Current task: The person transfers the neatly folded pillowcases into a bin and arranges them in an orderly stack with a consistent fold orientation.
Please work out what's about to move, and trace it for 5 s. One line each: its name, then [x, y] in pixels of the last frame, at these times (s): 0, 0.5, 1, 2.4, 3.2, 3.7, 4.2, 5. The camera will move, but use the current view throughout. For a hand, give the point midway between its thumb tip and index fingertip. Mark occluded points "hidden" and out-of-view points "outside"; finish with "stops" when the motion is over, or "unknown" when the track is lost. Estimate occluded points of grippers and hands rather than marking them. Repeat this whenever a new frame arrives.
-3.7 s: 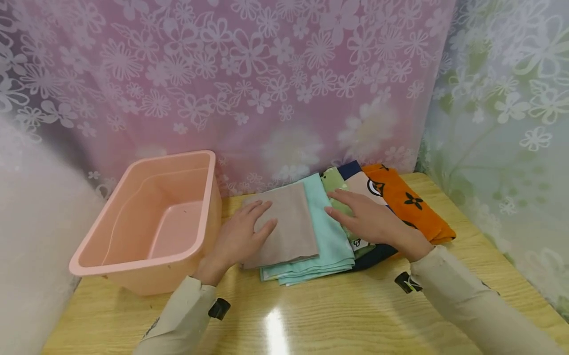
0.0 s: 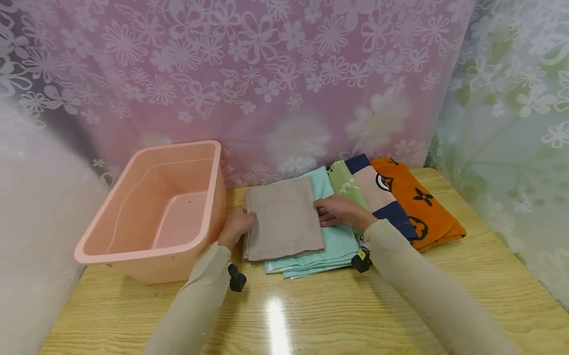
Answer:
folded beige pillowcase: [284, 220] [283, 219] [283, 219] [285, 218] [300, 205] [294, 197] [272, 184] [214, 163]
left hand: [258, 218] [259, 220] [258, 222] [261, 212] [272, 195] [267, 185] [240, 174] [190, 153]
right hand: [319, 206] [317, 209] [318, 210] [317, 202] [333, 183] [334, 173] [320, 159] [258, 144]

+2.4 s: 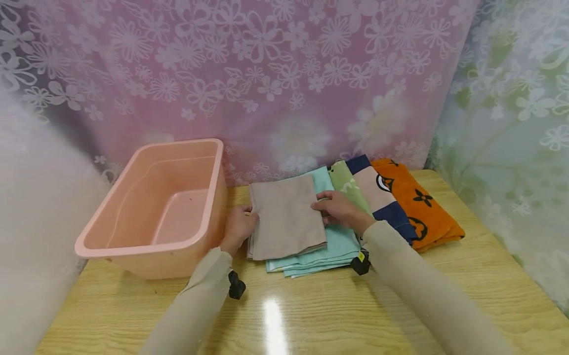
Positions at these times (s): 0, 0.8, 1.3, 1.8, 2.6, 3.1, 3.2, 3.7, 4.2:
folded beige pillowcase: [286, 217] [302, 204] [296, 195] [275, 182] [217, 159] [194, 163] [192, 163] [173, 174] [162, 186]
left hand: [262, 211] [274, 194] [270, 183] [243, 171] [193, 150] [172, 154] [170, 155] [154, 166] [148, 177]
right hand: [318, 202] [335, 183] [336, 173] [322, 158] [262, 142] [239, 148] [237, 149] [219, 160] [205, 174]

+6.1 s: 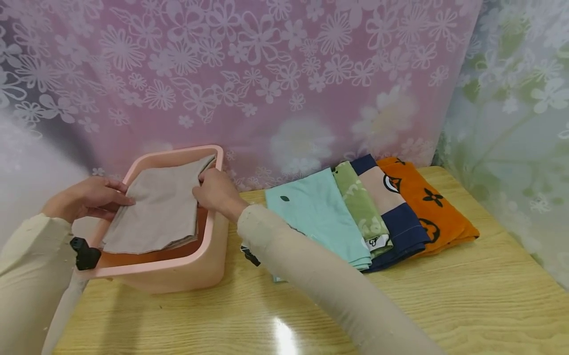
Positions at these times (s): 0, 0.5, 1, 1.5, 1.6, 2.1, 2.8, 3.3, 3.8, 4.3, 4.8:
folded beige pillowcase: [160, 206] [157, 209] [175, 233] stops
left hand: [144, 199] [144, 200] [148, 196] [181, 181] [190, 178] [232, 181] [273, 208] [274, 217] stops
right hand: [208, 190] [205, 192] [199, 183] [228, 170] [235, 169] [284, 173] [324, 191] [337, 200] [345, 198] stops

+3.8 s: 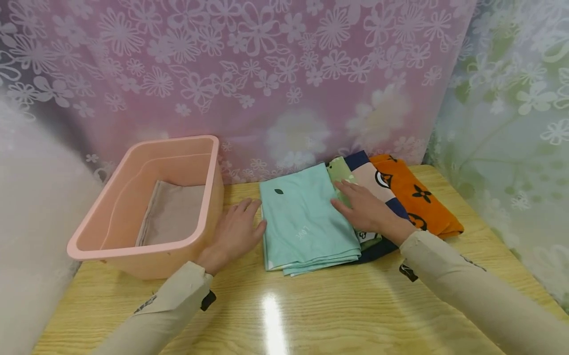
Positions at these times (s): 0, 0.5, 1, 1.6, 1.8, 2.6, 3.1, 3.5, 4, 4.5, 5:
folded mint green pillowcase: [305, 220] [305, 220] [305, 220] [305, 220] [305, 220] [315, 210] [310, 212] stops
left hand: [270, 210] [271, 210] [269, 213] [270, 217] [272, 219] [278, 219] [279, 211] [283, 211] stops
right hand: [338, 192] [343, 189] [342, 190] [343, 195] [344, 197] [344, 208] [339, 208] [340, 208] [339, 206] [335, 207] [334, 200]

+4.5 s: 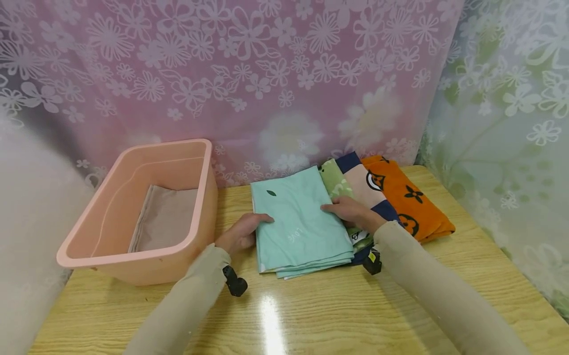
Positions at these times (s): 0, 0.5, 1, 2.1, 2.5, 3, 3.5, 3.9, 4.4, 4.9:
folded mint green pillowcase: [300, 221] [298, 220] [299, 222] [298, 216] [303, 210] [306, 203] [294, 203] [283, 199] [269, 193] [248, 187]
left hand: [278, 218] [278, 214] [279, 218] [266, 206] [270, 201] [268, 187] [255, 183] [245, 183] [231, 175] [208, 167]
right hand: [328, 208] [327, 202] [330, 207] [334, 193] [341, 181] [345, 170] [334, 171] [324, 172] [317, 159] [300, 155]

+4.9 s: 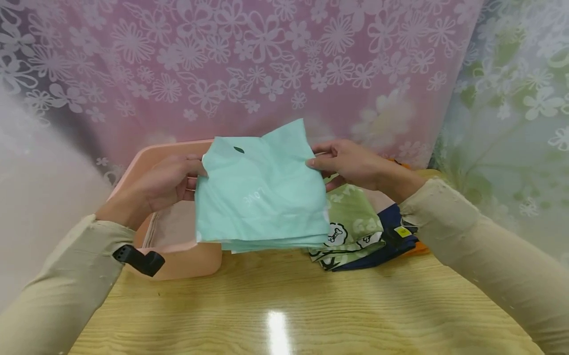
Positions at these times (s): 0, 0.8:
folded mint green pillowcase: [260, 187] [229, 184]
left hand: [222, 167] [198, 155]
right hand: [313, 156] [278, 154]

